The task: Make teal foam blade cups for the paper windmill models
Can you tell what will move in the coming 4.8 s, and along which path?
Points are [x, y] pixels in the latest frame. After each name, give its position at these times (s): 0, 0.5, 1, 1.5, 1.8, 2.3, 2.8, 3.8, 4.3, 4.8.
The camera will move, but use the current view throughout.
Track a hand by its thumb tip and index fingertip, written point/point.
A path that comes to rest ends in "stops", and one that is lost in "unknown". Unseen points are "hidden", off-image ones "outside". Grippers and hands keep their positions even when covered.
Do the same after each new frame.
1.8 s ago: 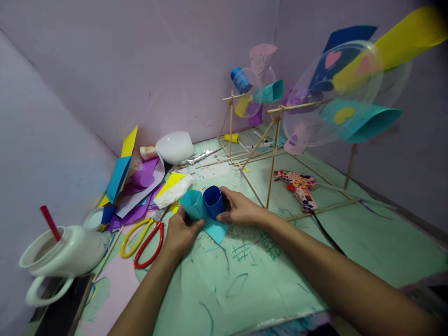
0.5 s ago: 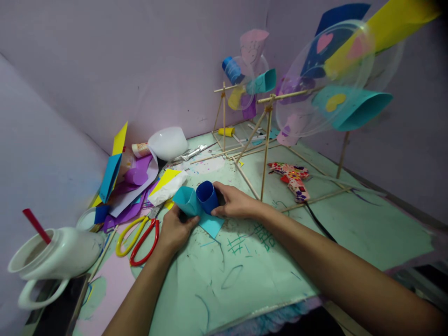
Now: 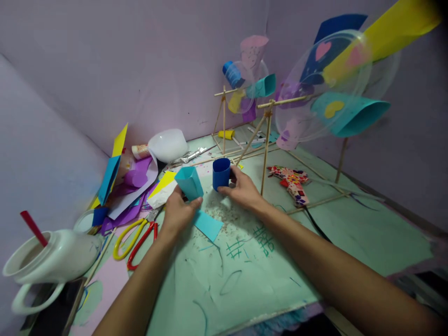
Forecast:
teal foam cup: [189, 183] [191, 191] [192, 190] [180, 199] [176, 200] [167, 199] [167, 195] [153, 203] stops
dark blue foam cup: [221, 174] [211, 187] [211, 187] [202, 179] [201, 179] [201, 185] [201, 182] [188, 207] [181, 202] [188, 206]
left hand: [202, 198]/[193, 187] [203, 204]/[197, 196] [205, 204]/[198, 195] [185, 206]/[184, 207] [182, 209]/[179, 209] [178, 207]/[173, 208] [180, 207]/[178, 203] [176, 211]/[174, 208] [177, 211]/[168, 215] [185, 213]/[176, 219]
right hand: [218, 188]/[220, 169] [213, 203]/[212, 184] [213, 203]/[212, 183] [199, 192]/[206, 175] [199, 189]/[204, 176] [207, 180]/[199, 190] [209, 179]/[196, 188] [195, 193]/[183, 214] [295, 190]/[305, 200] [290, 184]/[302, 187]

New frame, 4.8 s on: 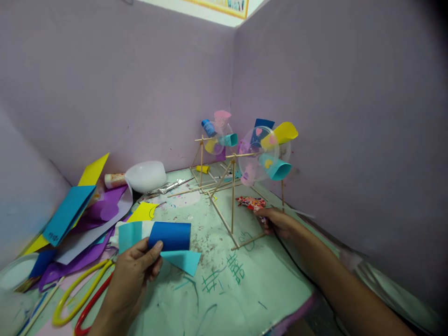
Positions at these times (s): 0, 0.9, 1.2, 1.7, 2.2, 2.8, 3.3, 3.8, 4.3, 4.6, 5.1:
dark blue foam cup: [170, 236] [145, 242] [149, 244] [152, 242] [152, 243] [150, 245] stops
floral patterned hot glue gun: [254, 205] [213, 239] [212, 233] [208, 242] [206, 245] stops
left hand: [169, 242]/[157, 252] [145, 246]/[130, 258] [146, 247]/[132, 259] [153, 247]/[136, 262] [150, 248]/[141, 268] [150, 254]/[149, 283] [151, 257]/[149, 285] [153, 259]/[151, 284] stops
right hand: [253, 214]/[262, 216] [213, 259]/[209, 260] [209, 250]/[202, 241] [209, 259]/[203, 255] [207, 261]/[198, 256] [204, 263]/[190, 246] [205, 263]/[190, 248] [205, 262]/[191, 248] [206, 259]/[195, 246] [206, 260]/[194, 248] [206, 261]/[192, 244]

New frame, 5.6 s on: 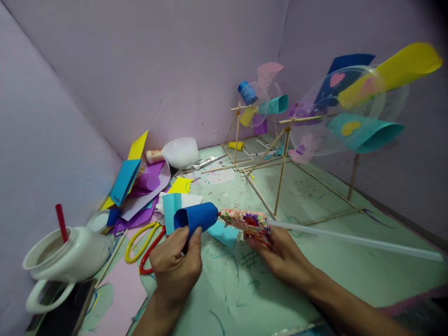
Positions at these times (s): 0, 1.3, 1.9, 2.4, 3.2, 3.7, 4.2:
dark blue foam cup: [196, 217] [196, 219] [201, 221] [195, 219] [187, 222] stops
floral patterned hot glue gun: [249, 223] [251, 209] [257, 204] [253, 210] [237, 220] [234, 226] [231, 232]
left hand: [198, 229]/[193, 254] [196, 224]/[192, 221] [194, 222]/[190, 241] [192, 219]/[188, 232] [185, 218]/[182, 223] [185, 218]/[182, 226] [184, 218]/[182, 228]
right hand: [249, 236]/[235, 222] [247, 227]/[253, 226] [252, 226]/[255, 217] [249, 228]/[251, 223] [247, 240]/[238, 223] [243, 247]/[235, 219] [242, 250]/[233, 230]

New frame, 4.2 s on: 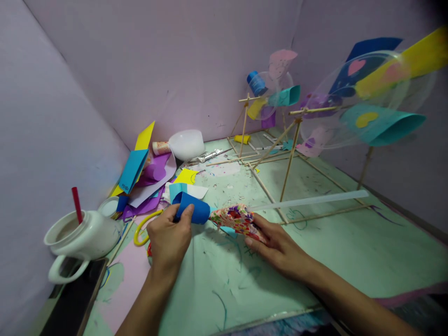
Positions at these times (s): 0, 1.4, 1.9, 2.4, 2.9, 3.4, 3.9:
dark blue foam cup: [191, 208] [197, 209] [189, 206] [199, 208] [207, 218] [224, 227] [224, 229]
floral patterned hot glue gun: [236, 220] [251, 200] [242, 188] [322, 188] [294, 179] stops
left hand: [190, 206]/[188, 215] [195, 208]/[191, 211] [190, 206]/[186, 207] [198, 208]/[194, 209] [209, 224]/[206, 224] [225, 237]/[222, 241] [227, 242]/[225, 248]
right hand: [246, 238]/[237, 220] [251, 215]/[250, 210] [242, 217]/[242, 199] [325, 197]/[323, 198] [311, 196]/[316, 198] [240, 197]/[228, 191] [241, 199]/[232, 196]

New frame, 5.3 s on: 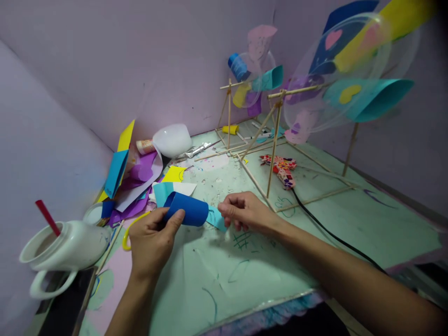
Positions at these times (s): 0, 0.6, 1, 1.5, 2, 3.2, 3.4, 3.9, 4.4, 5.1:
teal foam cup: [163, 194] [163, 194] [163, 194] [163, 194] [163, 194] [189, 203] [218, 207] [229, 202] [222, 206] [220, 206]
dark blue foam cup: [187, 209] [171, 203] [167, 198] [176, 178] [200, 159] stops
left hand: [181, 211]/[178, 218] [163, 204]/[160, 215] [154, 199]/[142, 212] [168, 180]/[167, 181] [193, 153]/[190, 144] [195, 213]/[180, 192] [221, 223]/[206, 193] [202, 218]/[208, 208] [202, 222]/[209, 211] [186, 212]/[190, 198]
right hand: [212, 207]/[222, 217] [215, 221]/[226, 227] [222, 281]/[218, 291] [210, 230]/[225, 239] [215, 212]/[225, 223] [212, 210]/[209, 191] [209, 233]/[208, 189] [215, 212]/[220, 188] [205, 218]/[210, 195] [205, 220]/[210, 198]

